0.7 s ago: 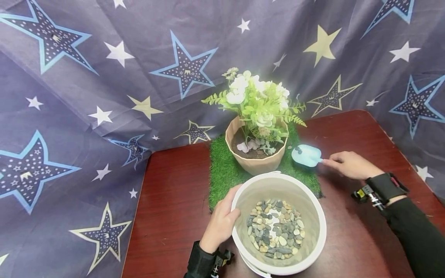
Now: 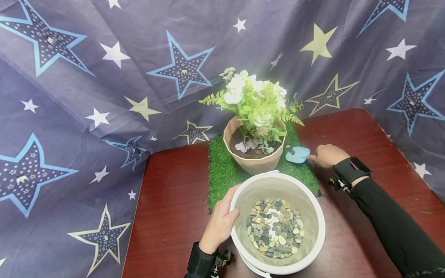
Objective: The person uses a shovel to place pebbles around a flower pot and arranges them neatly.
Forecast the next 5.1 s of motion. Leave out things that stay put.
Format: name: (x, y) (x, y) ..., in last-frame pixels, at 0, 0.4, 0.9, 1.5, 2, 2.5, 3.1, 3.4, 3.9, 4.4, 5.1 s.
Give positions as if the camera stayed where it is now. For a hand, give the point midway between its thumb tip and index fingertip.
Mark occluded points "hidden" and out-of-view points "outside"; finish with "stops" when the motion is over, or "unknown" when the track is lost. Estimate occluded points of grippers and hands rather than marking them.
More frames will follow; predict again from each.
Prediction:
light blue plastic shovel: (300, 155) (299, 152) (302, 151) (311, 149) (292, 195) hidden hidden hidden (277, 226) (271, 227) (260, 220)
right hand: (303, 160) (301, 155) (304, 154) (322, 158) (308, 195) (274, 187) (260, 193) (263, 195) (267, 206) (266, 216) (263, 210)

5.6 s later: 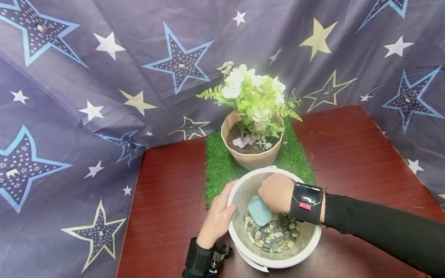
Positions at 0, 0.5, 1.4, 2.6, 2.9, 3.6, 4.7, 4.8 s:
light blue plastic shovel: (260, 211) (260, 217) (258, 221) (255, 213) (255, 212) (263, 210) (316, 153) (316, 152)
scoop of pale pebbles: hidden hidden (248, 226) (243, 222) (242, 222) (248, 217) (298, 151) (298, 149)
right hand: (260, 198) (261, 207) (261, 209) (266, 206) (269, 203) (281, 203) (334, 161) (333, 160)

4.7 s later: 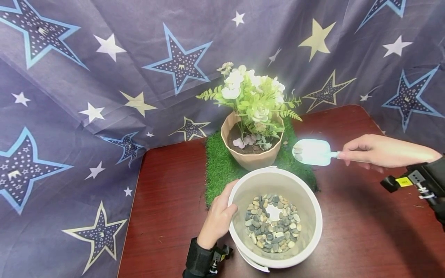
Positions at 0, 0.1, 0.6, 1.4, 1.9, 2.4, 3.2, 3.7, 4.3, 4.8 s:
light blue plastic shovel: (316, 153) (315, 151) (304, 152) (302, 156) (302, 154) (301, 153) (301, 154) (299, 153) (299, 154) (303, 153)
right hand: (333, 161) (333, 159) (315, 162) (309, 161) (306, 157) (304, 155) (304, 155) (301, 151) (301, 152) (305, 154)

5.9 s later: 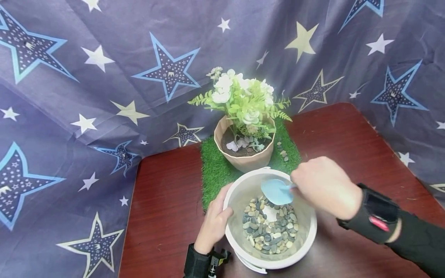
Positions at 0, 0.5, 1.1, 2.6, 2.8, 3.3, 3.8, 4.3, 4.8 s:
light blue plastic shovel: (278, 192) (262, 204) (264, 207) (255, 218) (251, 217) (249, 217) (252, 221) (268, 214) (300, 176)
scoop of gray and tan pebbles: hidden hidden hidden (243, 220) (238, 221) (237, 220) (237, 225) (249, 218) (279, 176)
right hand: (288, 187) (259, 190) (258, 193) (260, 209) (260, 208) (261, 208) (266, 212) (285, 208) (318, 179)

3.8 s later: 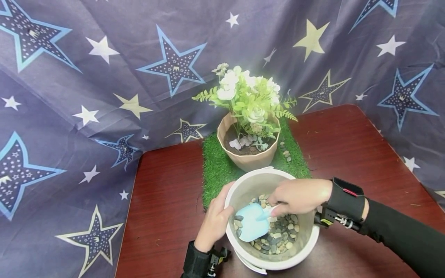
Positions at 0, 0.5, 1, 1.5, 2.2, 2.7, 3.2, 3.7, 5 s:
light blue plastic shovel: (254, 221) (271, 215) (305, 178) (312, 160) (302, 175) (299, 171) (300, 169) (301, 170) (297, 178)
white bucket of pebbles: (272, 219) (271, 220) (267, 225) (255, 231) (249, 232) stops
scoop of gray and tan pebbles: (238, 225) (252, 218) (284, 177) (294, 157) (290, 168) (287, 166) stops
left hand: (227, 194) (227, 195) (223, 197) (212, 204) (206, 207) stops
right hand: (269, 213) (290, 210) (323, 182) (328, 169) (311, 183) (304, 178) (305, 175) (306, 175) (304, 183)

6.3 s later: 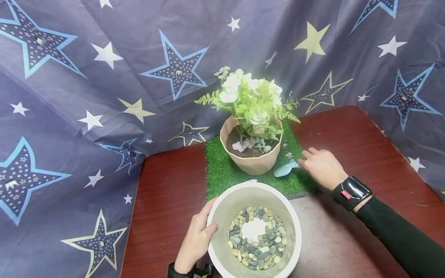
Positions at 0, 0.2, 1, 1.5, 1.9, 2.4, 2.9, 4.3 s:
light blue plastic shovel: (286, 169) (288, 170) (302, 157) (246, 209) (251, 219) (256, 232) hidden (243, 234)
right hand: (294, 163) (297, 164) (310, 160) (250, 198) (237, 206) (240, 210) unknown

